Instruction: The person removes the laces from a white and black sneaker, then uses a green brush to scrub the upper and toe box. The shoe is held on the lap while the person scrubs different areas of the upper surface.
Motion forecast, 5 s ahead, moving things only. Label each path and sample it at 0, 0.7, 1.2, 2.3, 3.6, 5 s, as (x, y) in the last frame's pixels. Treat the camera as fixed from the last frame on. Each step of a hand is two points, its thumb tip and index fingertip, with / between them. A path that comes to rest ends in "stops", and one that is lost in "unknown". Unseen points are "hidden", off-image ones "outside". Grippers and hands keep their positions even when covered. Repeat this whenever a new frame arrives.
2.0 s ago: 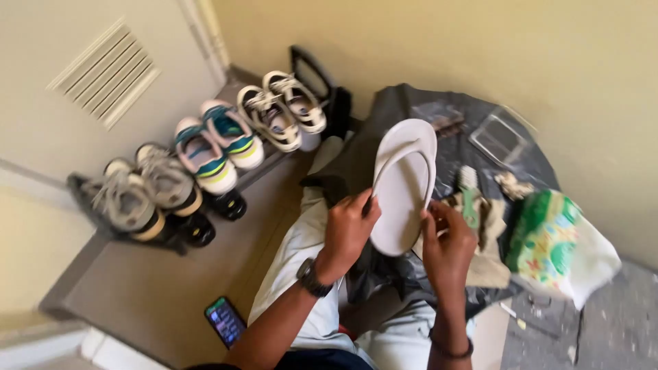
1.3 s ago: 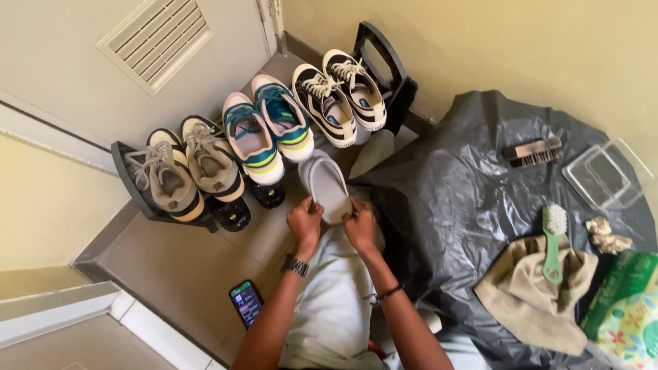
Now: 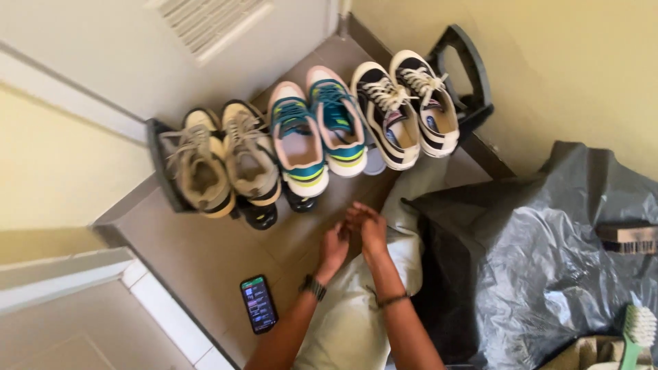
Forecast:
white and black sneaker with grey laces: (250, 154) (267, 176) (247, 191) (554, 343) (578, 353) (586, 364)
left hand: (348, 228)/(349, 231) (253, 257)/(244, 220) (232, 280)/(199, 247) outside/(596, 354) outside outside
right hand: (356, 216)/(354, 204) (266, 246)/(257, 214) (288, 303)/(268, 265) outside outside outside

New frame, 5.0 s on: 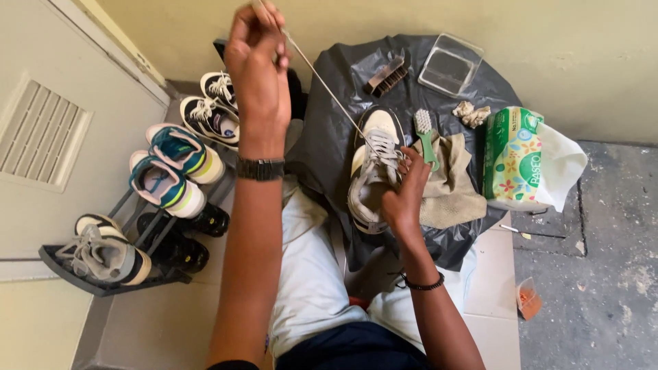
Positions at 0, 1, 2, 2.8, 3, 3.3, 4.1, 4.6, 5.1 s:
left hand: (285, 28)/(270, 28) (372, 168)/(369, 163) (365, 158)/(366, 159) (365, 158)/(373, 151) (350, 142)/(354, 130) (324, 145)/(307, 148) (364, 172)/(371, 155) (366, 185)/(373, 176) (367, 180)/(357, 164)
right hand: (397, 199)/(400, 151) (408, 148)/(405, 147) (376, 176)/(378, 168) (524, 149)/(540, 149) (505, 150)/(518, 148) (481, 146)/(490, 130) (387, 181)/(383, 179) (407, 198)/(403, 188) (385, 167)/(380, 163)

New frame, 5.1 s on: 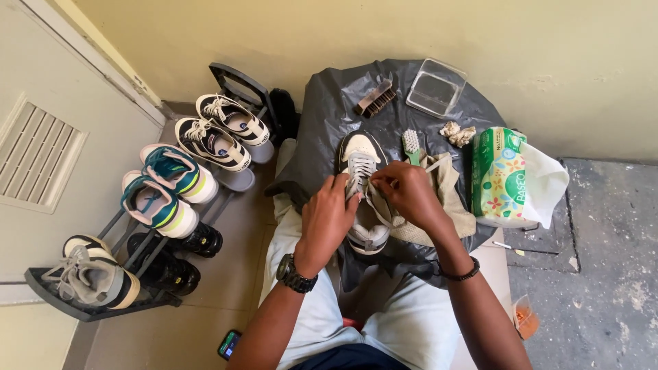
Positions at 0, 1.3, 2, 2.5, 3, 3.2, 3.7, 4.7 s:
left hand: (358, 196)/(349, 180) (346, 186)/(347, 175) (341, 215)/(337, 190) (339, 209)/(341, 192) (357, 200)/(352, 174) (351, 196)/(349, 175) (346, 193)/(345, 178) (337, 185)/(340, 181)
right hand: (376, 183)/(371, 179) (385, 183)/(379, 171) (391, 224)/(394, 209) (435, 214)/(435, 204) (372, 202)/(380, 182) (382, 191)/(383, 180) (380, 192)/(371, 188) (384, 175)/(380, 176)

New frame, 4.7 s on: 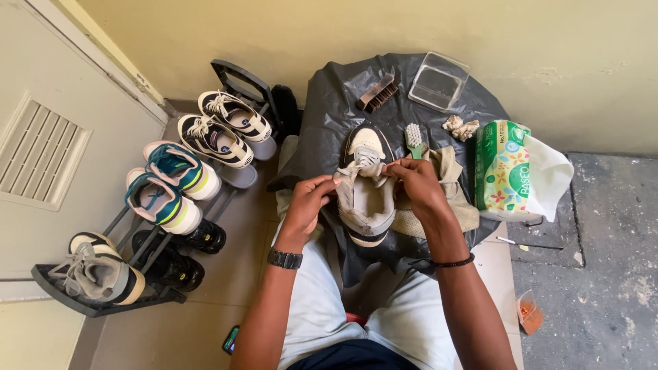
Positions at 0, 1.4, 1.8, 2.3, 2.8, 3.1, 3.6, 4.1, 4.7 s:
green brush with white bristles: (415, 144) (411, 144) (455, 74) (448, 80) (446, 82) (447, 89) (455, 136) (389, 209) (380, 210)
left hand: (339, 179)/(342, 176) (342, 193)/(339, 186) (344, 193)/(340, 186) (343, 195)/(339, 187) (347, 195)/(346, 189) (348, 197)/(344, 185) (347, 191)/(345, 185) (355, 195)/(340, 216) (356, 206)/(359, 214)
right hand: (386, 170)/(382, 171) (424, 162)/(427, 159) (466, 89)/(468, 82) (462, 86)/(456, 82) (466, 92)/(451, 82) (469, 96)/(451, 84) (467, 152)/(468, 148) (393, 236)/(394, 232) (369, 233)/(373, 245)

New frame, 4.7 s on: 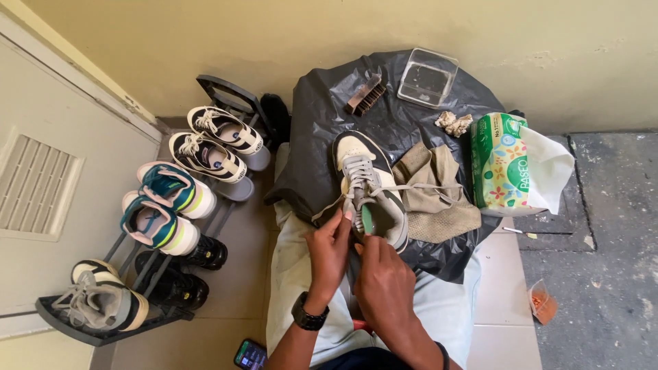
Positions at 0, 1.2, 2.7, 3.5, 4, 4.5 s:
white and black sneaker with grey laces: (369, 189) (343, 191) (355, 191) (357, 187) (357, 186) (354, 182)
green brush with white bristles: (367, 224) (359, 229) (357, 233) (352, 221) (359, 221) (364, 226)
left hand: (348, 215)/(353, 222) (348, 214)/(337, 170) (341, 209)/(351, 176) (340, 206)/(352, 172) (343, 205)/(352, 171) (346, 202)/(351, 168)
right hand: (363, 244)/(368, 255) (366, 259)/(361, 247) (382, 278)/(365, 249) (359, 246)/(349, 220) (372, 256)/(363, 228) (374, 263)/(368, 240)

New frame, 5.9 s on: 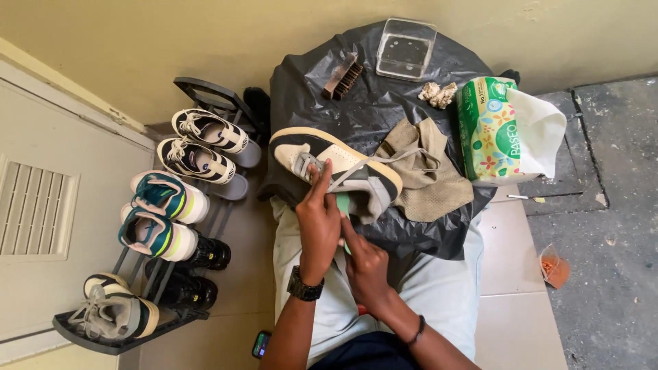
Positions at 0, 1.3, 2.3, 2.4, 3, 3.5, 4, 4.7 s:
green brush with white bristles: (343, 211) (343, 218) (346, 220) (343, 217) (344, 211) (357, 218) (357, 207) (360, 207)
left hand: (327, 195)/(329, 161) (322, 190)/(323, 157) (327, 194)/(323, 160) (326, 194)/(322, 160) (328, 190)/(326, 159) (327, 188)/(323, 155) (334, 199)/(334, 162) (338, 205)/(333, 171)
right hand: (355, 243)/(344, 218) (353, 257)/(346, 234) (352, 228)/(341, 204) (347, 222)/(335, 200) (354, 235)/(342, 202) (364, 253)/(367, 231) (365, 206)/(350, 209) (366, 210)/(366, 222)

